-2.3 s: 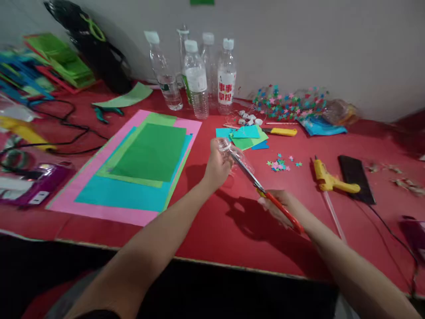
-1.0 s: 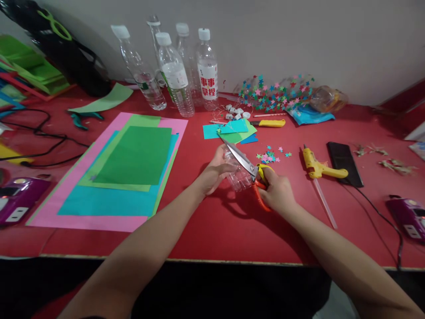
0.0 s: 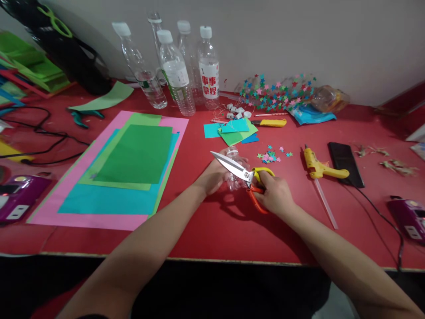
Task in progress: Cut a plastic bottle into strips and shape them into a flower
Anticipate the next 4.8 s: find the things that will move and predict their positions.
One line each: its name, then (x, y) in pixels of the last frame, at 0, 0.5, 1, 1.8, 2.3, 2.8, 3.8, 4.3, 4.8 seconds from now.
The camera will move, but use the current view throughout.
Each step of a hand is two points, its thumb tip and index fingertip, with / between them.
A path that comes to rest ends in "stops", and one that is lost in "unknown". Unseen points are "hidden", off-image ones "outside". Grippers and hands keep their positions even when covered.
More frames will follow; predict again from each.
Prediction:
clear plastic bottle top section: (235, 170) (216, 151) (208, 148) (212, 149) (212, 149) (211, 147) (217, 151) (221, 155) (222, 155)
large scissors with red and yellow handles: (250, 177) (260, 171) (255, 180) (253, 184) stops
left hand: (244, 163)/(239, 149) (217, 143)/(215, 142) (209, 139)/(206, 141) (213, 141)/(208, 142) (212, 141)/(208, 142) (210, 138)/(204, 139) (217, 141)/(209, 141) (223, 144)/(213, 142) (223, 144)/(212, 140)
right hand: (253, 188)/(257, 187) (253, 190)/(260, 186) (250, 195)/(264, 196) (247, 197)/(264, 200) (248, 197)/(264, 200) (245, 198)/(260, 201) stops

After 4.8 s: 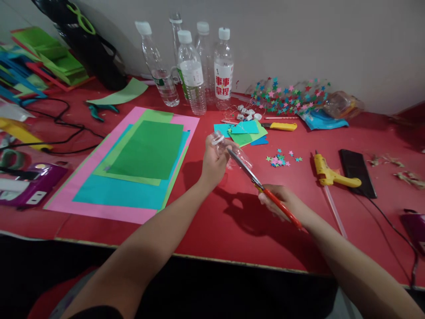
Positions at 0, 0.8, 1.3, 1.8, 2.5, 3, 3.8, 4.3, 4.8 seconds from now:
clear plastic bottle top section: (234, 155) (235, 158) (235, 157) (235, 158) (251, 171) (249, 172) (250, 173) (247, 174) (222, 148)
large scissors with red and yellow handles: (260, 187) (261, 186) (261, 186) (260, 185) (270, 172) (268, 176) (272, 174) (265, 177) (266, 175)
left hand: (236, 145)/(224, 140) (240, 149)/(228, 144) (239, 150)/(228, 145) (239, 150)/(229, 144) (254, 172)/(247, 142) (247, 168)/(244, 147) (252, 168)/(245, 149) (255, 168)/(249, 157) (224, 142)/(222, 141)
right hand: (254, 198)/(267, 205) (254, 199)/(269, 206) (254, 199)/(270, 205) (259, 194)/(263, 206) (263, 183)/(274, 187) (263, 186)/(275, 187) (263, 183)/(276, 188) (259, 188)/(270, 188) (260, 195)/(271, 193)

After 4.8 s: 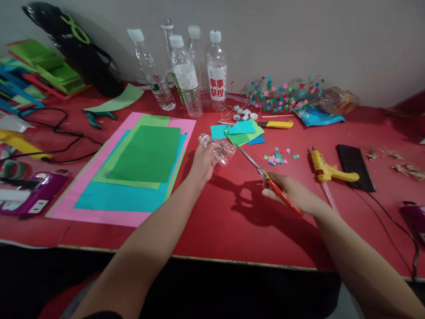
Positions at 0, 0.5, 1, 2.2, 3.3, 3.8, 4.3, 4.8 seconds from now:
large scissors with red and yellow handles: (264, 174) (262, 185) (261, 185) stops
right hand: (258, 193)/(269, 191) (257, 198)/(271, 201) stops

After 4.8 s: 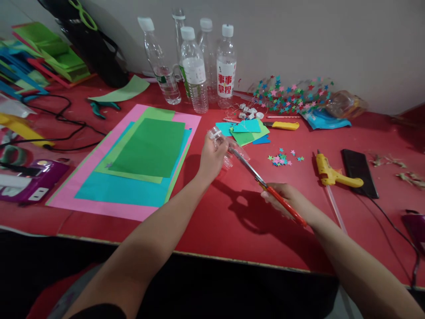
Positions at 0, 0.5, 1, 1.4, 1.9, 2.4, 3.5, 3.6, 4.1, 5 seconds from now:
clear plastic bottle top section: (230, 151) (232, 152) (234, 154) (234, 154) (236, 157) (238, 157) (250, 170) (251, 171) (251, 172) (221, 145)
large scissors with red and yellow handles: (263, 184) (262, 185) (261, 184) (262, 185) (262, 185) (263, 185) (275, 171) (274, 173) (270, 176) (270, 178)
left hand: (228, 140)/(223, 138) (232, 141)/(223, 139) (233, 145)/(227, 138) (231, 146)/(226, 138) (239, 147)/(231, 142) (239, 148)/(232, 143) (256, 164)/(248, 147) (257, 167)/(249, 145) (252, 167)/(249, 148) (223, 138)/(224, 138)
right hand: (258, 195)/(274, 202) (256, 195)/(270, 203) (258, 194)/(271, 203) (256, 194)/(269, 204) (256, 195)/(270, 204) (256, 195)/(272, 204) (264, 183)/(275, 185) (266, 183)/(277, 186) (266, 187)/(277, 187) (266, 192)/(278, 199)

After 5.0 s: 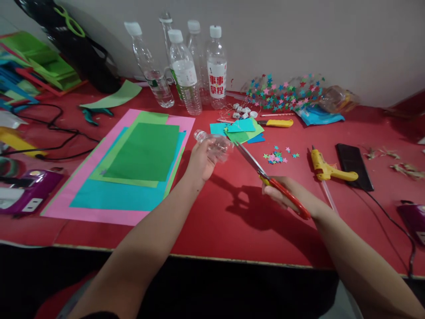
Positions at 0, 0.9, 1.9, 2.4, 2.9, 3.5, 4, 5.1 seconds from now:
clear plastic bottle top section: (215, 146) (222, 150) (221, 148) (225, 150) (225, 149) (230, 153) stops
large scissors with red and yellow handles: (264, 176) (259, 184) (257, 185) (257, 185) (257, 184) (257, 185) (258, 185) (273, 166)
left hand: (217, 138)/(217, 139) (224, 142)/(224, 143) (223, 140)/(220, 140) (226, 142)/(220, 140) (226, 142)/(220, 140) (231, 143)/(222, 140) (235, 146)/(225, 141) (233, 146)/(225, 141)
right hand: (261, 191)/(274, 197) (256, 198)/(265, 204) (252, 195)/(266, 204) (255, 195)/(264, 205) (253, 194)/(266, 204) (253, 195)/(266, 205) (255, 194)/(265, 205) (258, 182)/(269, 186)

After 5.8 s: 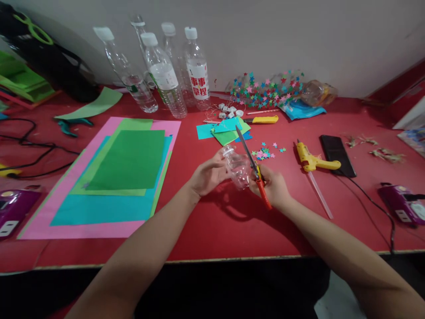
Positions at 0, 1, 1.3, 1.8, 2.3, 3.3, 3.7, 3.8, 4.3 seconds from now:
clear plastic bottle top section: (238, 168) (232, 172) (223, 160) (203, 149) (206, 149) (205, 150) (203, 148) (209, 151) (208, 150)
large scissors with red and yellow handles: (257, 171) (248, 179) (256, 167) (251, 179) (249, 181) stops
left hand: (227, 165)/(235, 148) (239, 167)/(234, 154) (226, 154)/(219, 146) (203, 141)/(202, 141) (207, 142)/(204, 142) (207, 141)/(201, 141) stops
right hand: (249, 181)/(258, 181) (247, 187)/(258, 185) (247, 181)/(262, 182) (248, 194)/(262, 198) (247, 195)/(259, 200) (246, 193)/(259, 199) (245, 192)/(255, 199) stops

